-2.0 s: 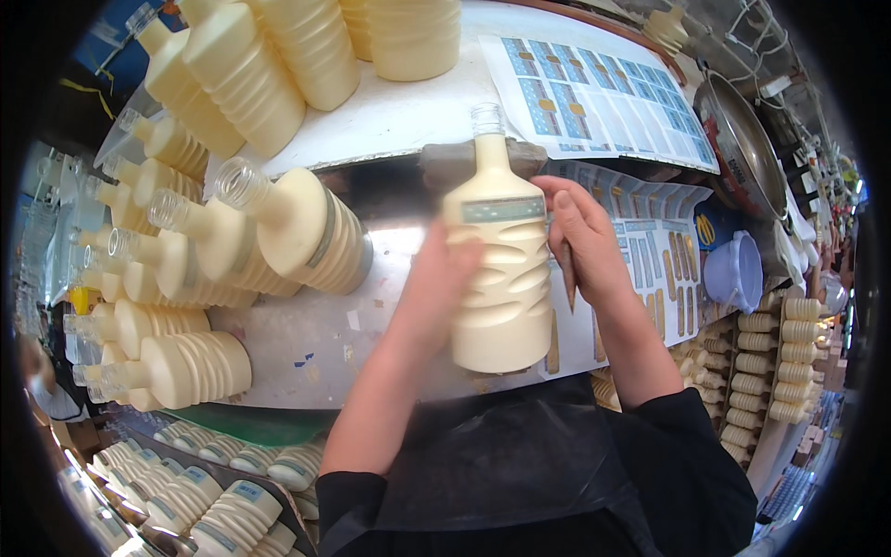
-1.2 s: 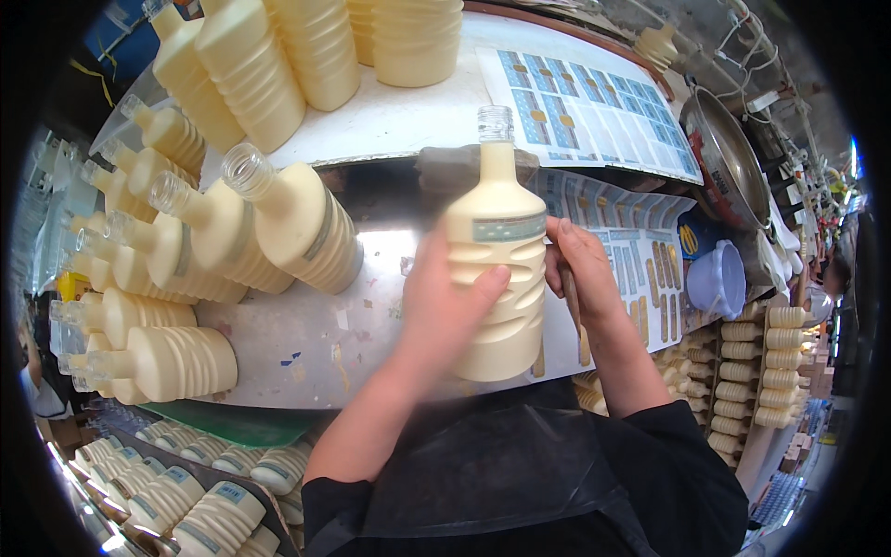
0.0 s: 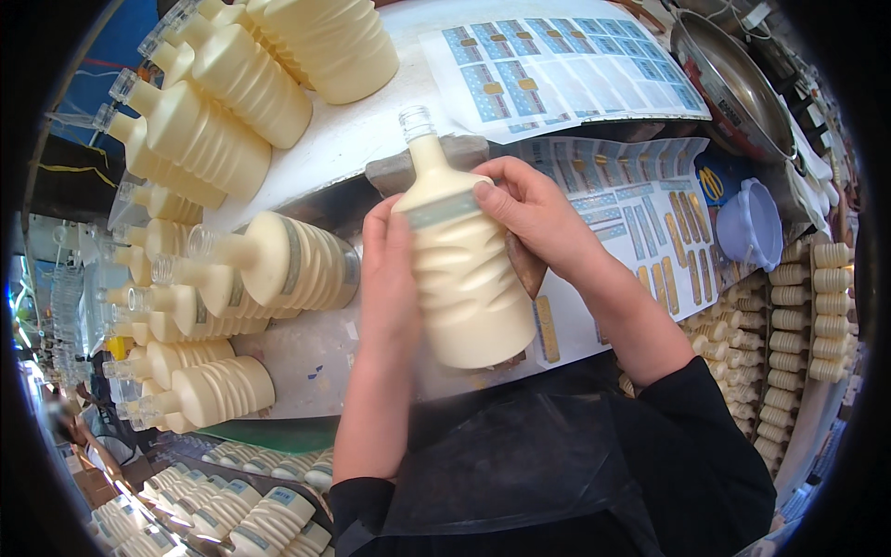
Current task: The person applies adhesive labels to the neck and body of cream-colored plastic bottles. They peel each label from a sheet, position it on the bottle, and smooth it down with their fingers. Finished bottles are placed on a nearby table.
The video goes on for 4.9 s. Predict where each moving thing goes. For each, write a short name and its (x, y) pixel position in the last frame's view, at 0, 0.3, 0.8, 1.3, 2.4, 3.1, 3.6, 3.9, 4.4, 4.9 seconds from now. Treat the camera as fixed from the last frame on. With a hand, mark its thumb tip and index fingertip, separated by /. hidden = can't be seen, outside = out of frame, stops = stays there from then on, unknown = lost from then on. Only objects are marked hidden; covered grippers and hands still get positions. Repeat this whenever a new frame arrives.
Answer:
brown flat scraper card: (526, 266) (526, 266) (523, 266) (522, 265) (398, 155) (525, 247) (513, 258) (526, 265) (524, 262) (526, 217)
left hand: (391, 212)/(409, 196) (393, 214)/(410, 199) (397, 201)/(430, 197) (391, 203)/(429, 195) (405, 192)/(435, 190) (451, 195)/(400, 184) (439, 198)/(397, 185) (435, 198)/(406, 186) (402, 194)/(415, 192) (403, 208)/(426, 191)
right hand: (473, 185)/(468, 180) (470, 188)/(469, 182) (468, 189)/(471, 180) (466, 190)/(471, 182) (416, 164)/(415, 122) (483, 157)/(475, 187) (464, 183)/(454, 195) (471, 192)/(453, 188) (472, 187)/(452, 176) (522, 164)/(500, 171)

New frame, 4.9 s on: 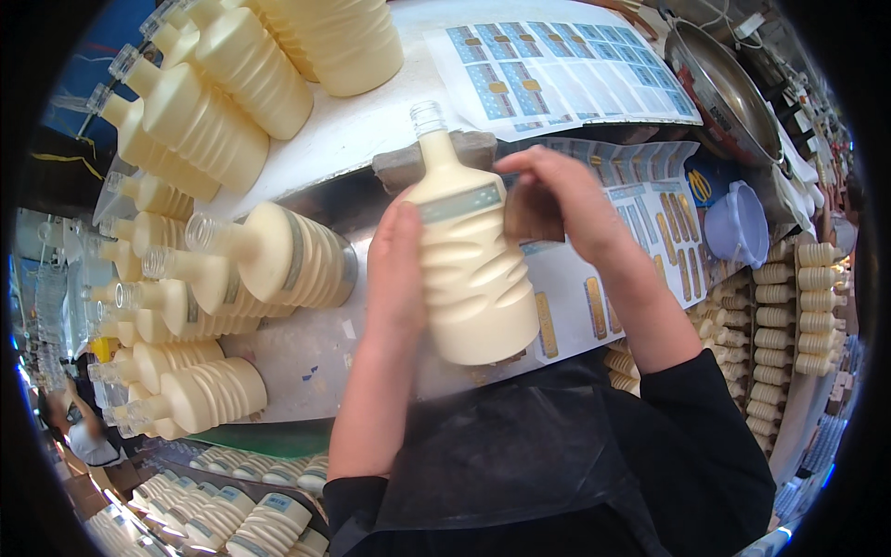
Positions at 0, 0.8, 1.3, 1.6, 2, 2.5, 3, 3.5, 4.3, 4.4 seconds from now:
cream ribbed bottle: (468, 256) (472, 237) (471, 284) (473, 256) (474, 289) (466, 256) stops
brown flat scraper card: (530, 213) (436, 213) (388, 154) (490, 155) (396, 142) (461, 151) (518, 169) (530, 270) stops
left hand: (409, 202)/(430, 186) (371, 208)/(429, 175) (353, 208)/(425, 179) (414, 203)/(428, 178) (389, 206)/(422, 177) (408, 202)/(423, 183) (441, 197)/(411, 172) (430, 207)/(421, 184) (437, 204)/(435, 182) (437, 204)/(435, 183)
right hand: (528, 162)/(504, 168) (454, 272)/(424, 248) (417, 167)/(404, 128) (507, 149)/(499, 112) (411, 178)/(403, 138) (478, 151)/(471, 115) (531, 160)/(518, 126) (497, 194)/(489, 188) stops

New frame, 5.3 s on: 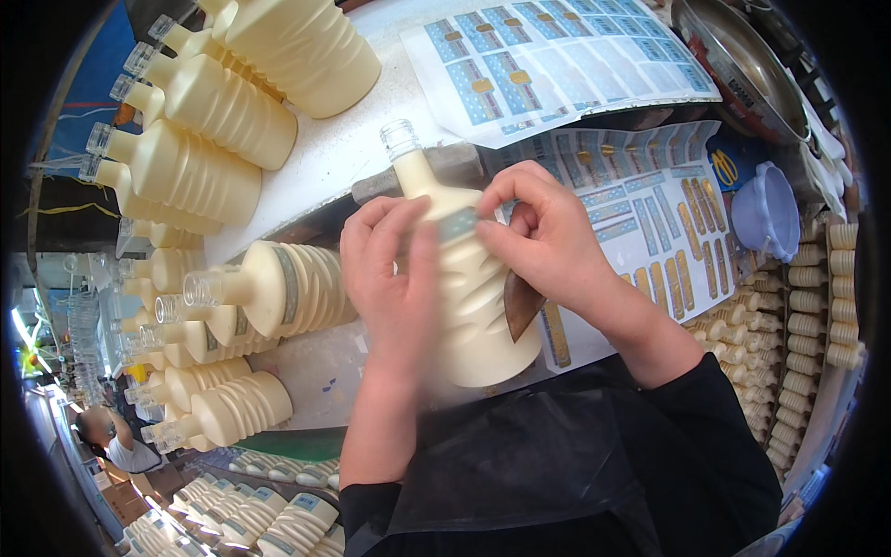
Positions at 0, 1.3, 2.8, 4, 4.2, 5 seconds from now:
brown flat scraper card: (521, 304) (530, 311) (529, 287) (513, 216) (515, 217) (518, 297)
left hand: (428, 228)/(421, 206) (432, 224)/(417, 201) (455, 223)/(412, 197) (443, 219)/(458, 193) (443, 219)/(459, 193) (441, 226)/(426, 193)
right hand: (481, 230)/(487, 210) (483, 214)/(472, 173) (466, 207)/(471, 194) (518, 193)/(510, 171) (517, 194)/(508, 167) (473, 224)/(486, 224)

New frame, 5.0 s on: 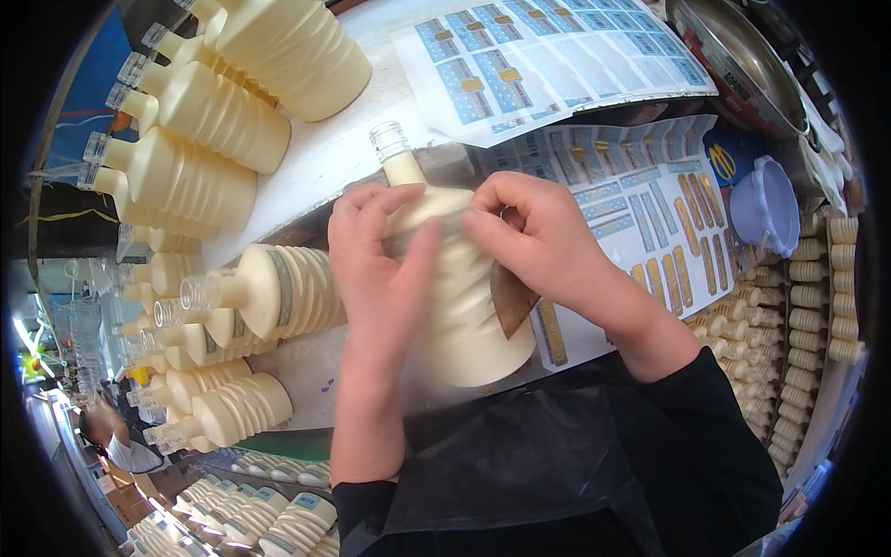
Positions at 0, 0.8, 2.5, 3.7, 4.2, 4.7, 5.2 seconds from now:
brown flat scraper card: (511, 297) (512, 286) (536, 266) (492, 216) (494, 202) (401, 171) (469, 147)
left hand: (433, 227)/(417, 194) (412, 222)/(408, 197) (427, 219)/(385, 191) (396, 229)/(396, 202) (373, 236)/(395, 209) (452, 285)/(398, 226) (456, 294)/(376, 238)
right hand: (464, 224)/(477, 223) (467, 206)/(484, 181) (462, 199)/(462, 197) (499, 202)/(497, 174) (496, 190)/(497, 163) (431, 166)/(431, 111) (479, 152)/(484, 103)

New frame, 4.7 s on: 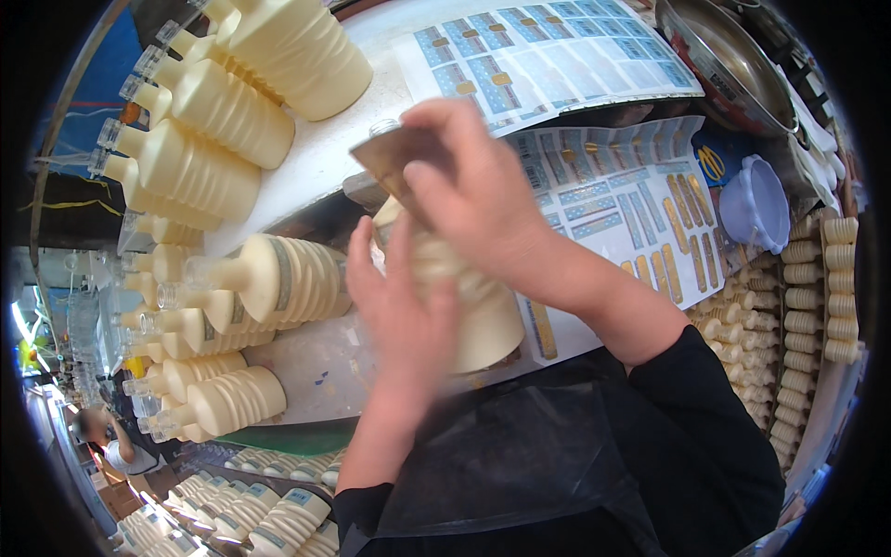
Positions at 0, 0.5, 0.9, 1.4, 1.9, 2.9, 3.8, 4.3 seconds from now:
cream ribbed bottle: (445, 272) (443, 265) (441, 264) (439, 233) (450, 264) (447, 256) (449, 254) (443, 250)
brown flat scraper card: (397, 164) (461, 144) (476, 167) (445, 165) (415, 163) (496, 211) (510, 201) (549, 173)
left hand: (444, 275)/(393, 217) (448, 285)/(372, 231) (432, 287)/(415, 239) (458, 283)/(411, 238) (377, 214)/(408, 203) (462, 268)/(376, 220) (459, 273)/(382, 216) (456, 308)/(390, 258)
right hand: (425, 160)/(426, 110) (470, 149)/(476, 104) (486, 179)/(485, 150) (412, 303)/(400, 294) (432, 173)/(429, 124) (488, 216)/(483, 192) (512, 191)/(514, 162) (550, 133)/(542, 139)

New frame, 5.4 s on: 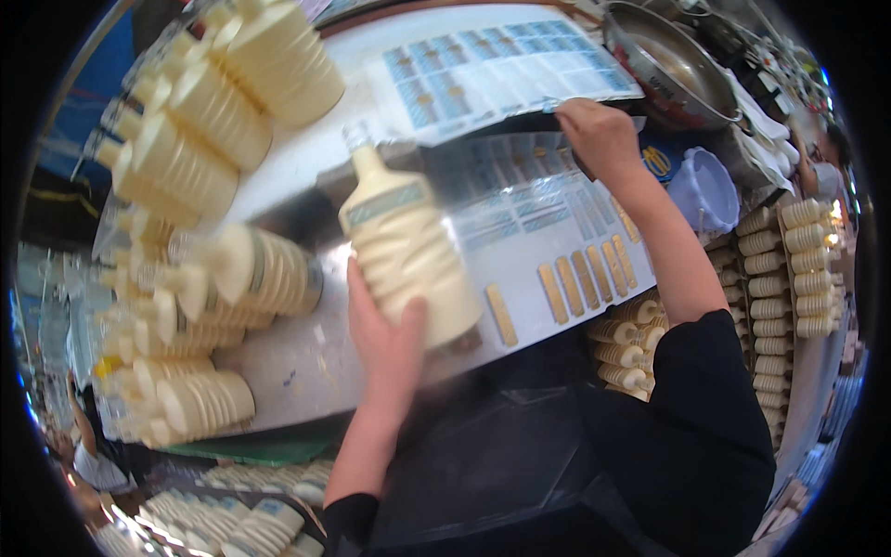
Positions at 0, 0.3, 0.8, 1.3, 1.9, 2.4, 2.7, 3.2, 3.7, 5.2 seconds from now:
brown flat scraper card: (581, 159) (511, 333) (505, 342) (500, 350) (501, 352) (501, 358) (501, 358) (500, 357) (513, 351) (503, 357)
blue square barcode label: (555, 106) (441, 279) (432, 305) stops
left hand: (416, 300)/(358, 258) (404, 313)/(365, 276) (411, 298)/(365, 270) (419, 316)/(364, 276) (420, 322)/(366, 278) (424, 322)/(367, 278) (426, 325)/(366, 279) (424, 324)/(366, 278) (395, 323)/(361, 284) (421, 322)/(365, 284)
right hand: (563, 124)/(560, 114) (480, 284)/(467, 267) (465, 348)/(452, 331) (444, 311)/(470, 256) (446, 313)/(469, 258) (446, 321)/(468, 260) (445, 320)/(466, 257) (445, 322)/(469, 258) (458, 303)/(462, 261) (451, 305)/(467, 261)

